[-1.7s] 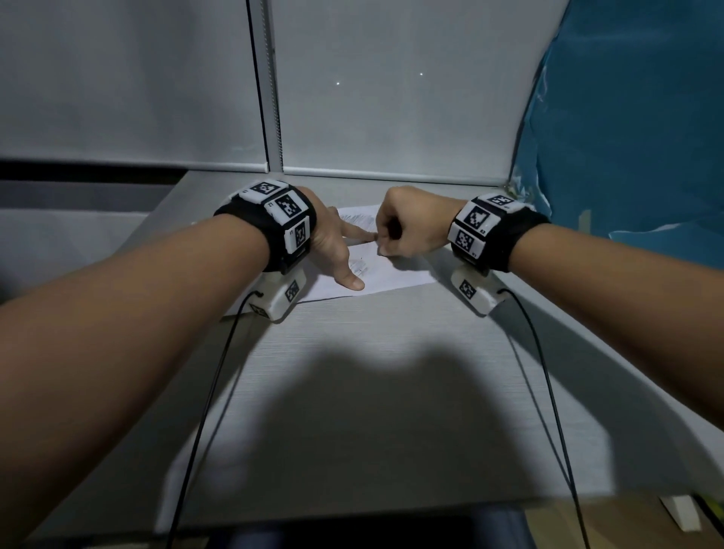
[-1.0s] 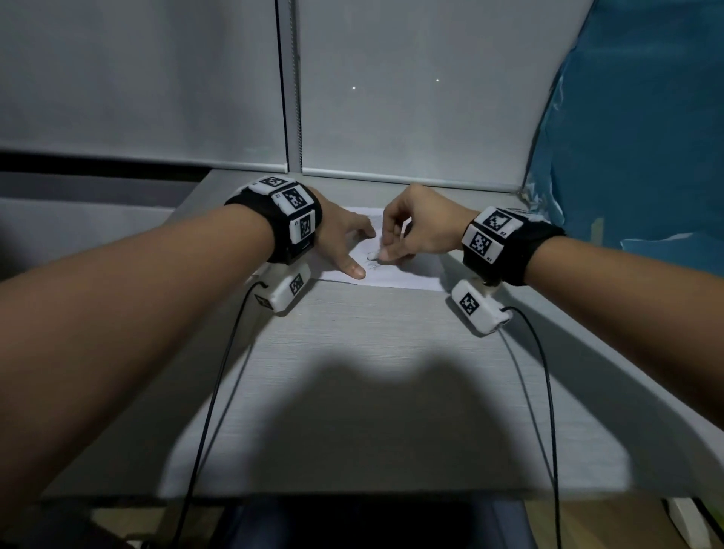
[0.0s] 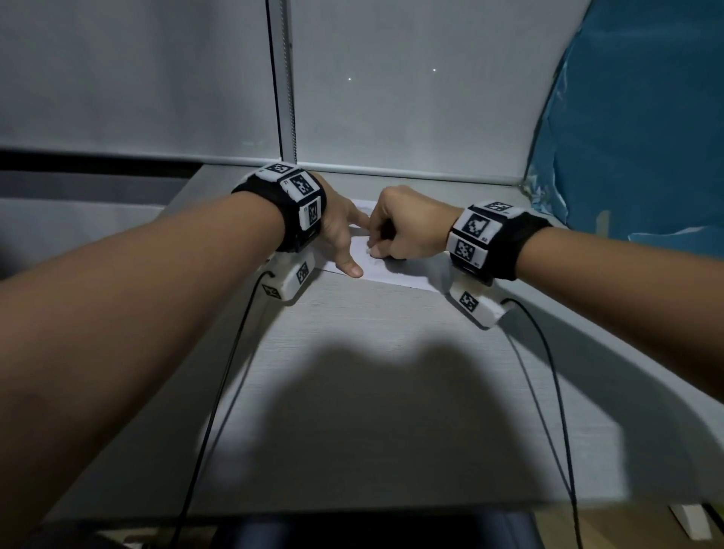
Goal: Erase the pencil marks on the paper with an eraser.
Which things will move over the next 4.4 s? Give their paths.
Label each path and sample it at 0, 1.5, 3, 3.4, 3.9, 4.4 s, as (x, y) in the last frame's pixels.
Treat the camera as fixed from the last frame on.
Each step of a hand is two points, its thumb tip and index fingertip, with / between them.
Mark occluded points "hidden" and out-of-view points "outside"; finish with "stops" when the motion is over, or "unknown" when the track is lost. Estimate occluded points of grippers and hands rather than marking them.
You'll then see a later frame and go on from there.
white paper with pencil marks: (373, 242) (374, 241) (369, 235) (366, 235) stops
small white eraser: (370, 251) (372, 257) (367, 242) (359, 243) (351, 247) hidden
left hand: (356, 278)/(371, 229) (357, 277)/(370, 230) (356, 281)/(360, 220) (356, 285)/(358, 224) (360, 289)/(356, 236) (349, 284)/(343, 247)
right hand: (374, 251)/(377, 253) (377, 255)/(381, 255) (372, 241)/(378, 241) (363, 241)/(369, 243) (355, 246)/(360, 247) (345, 258)/(353, 256)

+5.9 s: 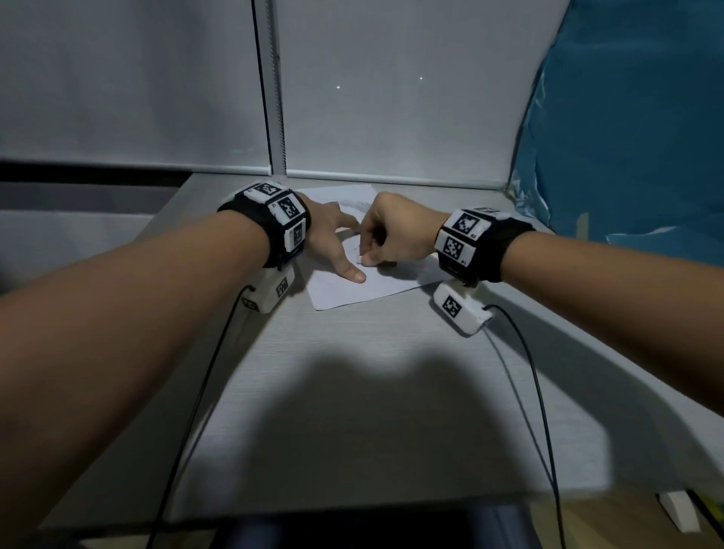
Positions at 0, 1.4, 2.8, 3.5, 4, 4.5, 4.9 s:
white paper with pencil marks: (358, 241) (338, 245) stops
small white eraser: (361, 260) (373, 235) (365, 242) (372, 243) (372, 239) stops
left hand: (372, 281)/(360, 226) (367, 276)/(360, 229) (359, 276)/(365, 220) stops
right hand: (366, 262)/(370, 258) (376, 237)/(380, 234) (369, 242)/(373, 243) (376, 242)/(380, 244) stops

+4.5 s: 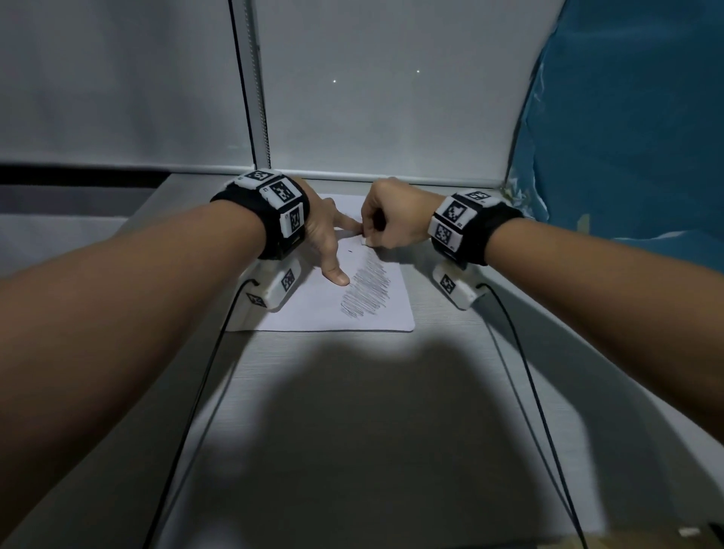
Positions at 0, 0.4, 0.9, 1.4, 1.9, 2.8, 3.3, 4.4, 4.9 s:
small white eraser: (364, 240) (363, 244) (363, 241) (363, 239) (364, 238) (364, 258) (361, 262) (378, 239) (376, 248)
left hand: (341, 282)/(360, 225) (344, 281)/(359, 224) (340, 281)/(357, 221) (378, 260)/(362, 240) (375, 288)/(361, 230) (374, 290)/(362, 234) (371, 290)/(360, 234) (373, 295)/(374, 228) (373, 293)/(373, 230)
right hand: (370, 241)/(372, 245) (367, 245)/(370, 247) (368, 241)/(370, 244) (371, 256)/(376, 256) (376, 236)/(375, 237) (372, 255)/(375, 258) (370, 259)/(370, 260) (386, 238)/(388, 243) (384, 246)/(387, 252)

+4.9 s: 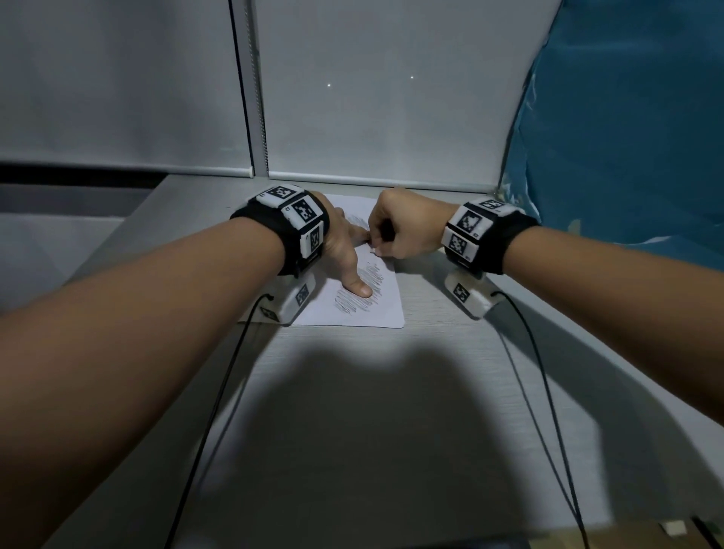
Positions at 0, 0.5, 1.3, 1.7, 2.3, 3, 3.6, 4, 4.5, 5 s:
white paper with pencil marks: (322, 254) (323, 253) (323, 254) (323, 254) (328, 247) (334, 239) stops
small white eraser: (373, 250) (371, 273) hidden hidden (355, 258) (358, 245) (351, 266) (352, 269) (353, 272) (365, 258)
left hand: (371, 294)/(371, 233) (372, 293)/(371, 234) (368, 289)/(363, 240) (369, 302)/(362, 264) (366, 305)/(355, 246) (364, 297)/(356, 237) (364, 296)/(353, 243) (366, 302)/(355, 256) (364, 297)/(356, 244) (367, 297)/(365, 234)
right hand: (381, 249)/(384, 254) (378, 268)/(379, 268) (370, 264)/(373, 268) (367, 264)/(371, 268) (367, 254)/(366, 253) (366, 244)/(370, 249) (359, 260)/(365, 265) (358, 265)/(363, 270) (363, 270)/(366, 271) (373, 257)/(376, 260)

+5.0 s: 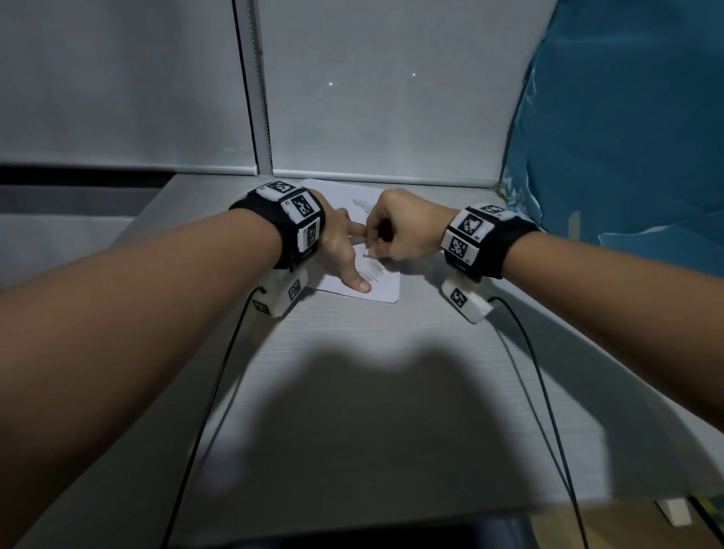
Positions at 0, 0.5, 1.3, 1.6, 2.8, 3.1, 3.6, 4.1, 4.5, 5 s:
small white eraser: (368, 251) (373, 247) (378, 252) (376, 269) (377, 268) (386, 229) (378, 255) (376, 257) (374, 269) (380, 258)
right hand: (375, 251)/(378, 254) (380, 246)/(384, 253) (385, 250)/(389, 253) (383, 266)/(386, 267) (382, 264)/(388, 266) (394, 226)/(398, 226) (384, 255)/(386, 257) (381, 256)/(386, 257) (380, 267)/(384, 264) (383, 256)/(388, 258)

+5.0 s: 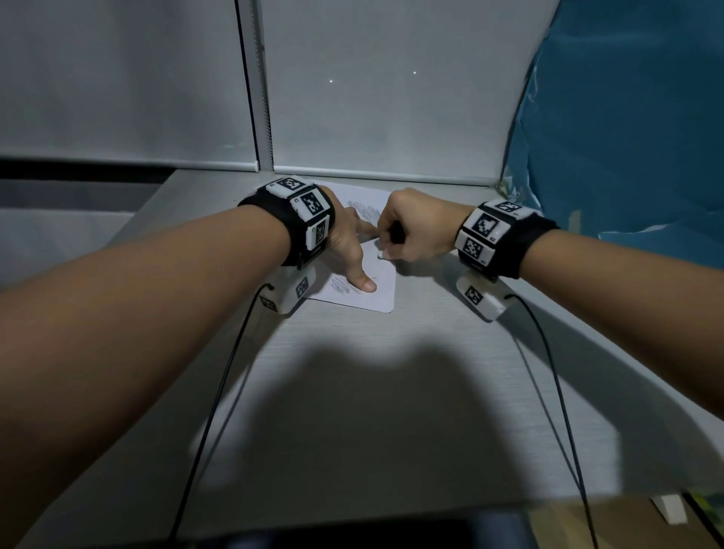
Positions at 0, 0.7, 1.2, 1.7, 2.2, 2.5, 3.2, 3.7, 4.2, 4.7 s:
white paper with pencil marks: (333, 240) (331, 239) (340, 233) (366, 231) stops
small white eraser: (381, 255) (374, 273) (382, 235) (353, 238) (338, 247) (332, 243) (323, 246) (317, 248) (319, 251) (325, 247)
left hand: (374, 290)/(378, 228) (373, 290)/(377, 231) (349, 276)/(347, 236) (355, 267)/(351, 220) (342, 287)/(340, 232) (338, 282)/(337, 227) (335, 278)/(332, 234) (336, 276)/(332, 229) (338, 279)/(331, 231) (349, 287)/(337, 237)
right hand: (384, 253)/(390, 255) (381, 270)/(386, 270) (389, 234)/(393, 234) (357, 238)/(365, 236) (342, 244)/(347, 248) (338, 239)/(342, 244) (326, 253)/(333, 254) (325, 246)/(332, 248) stops

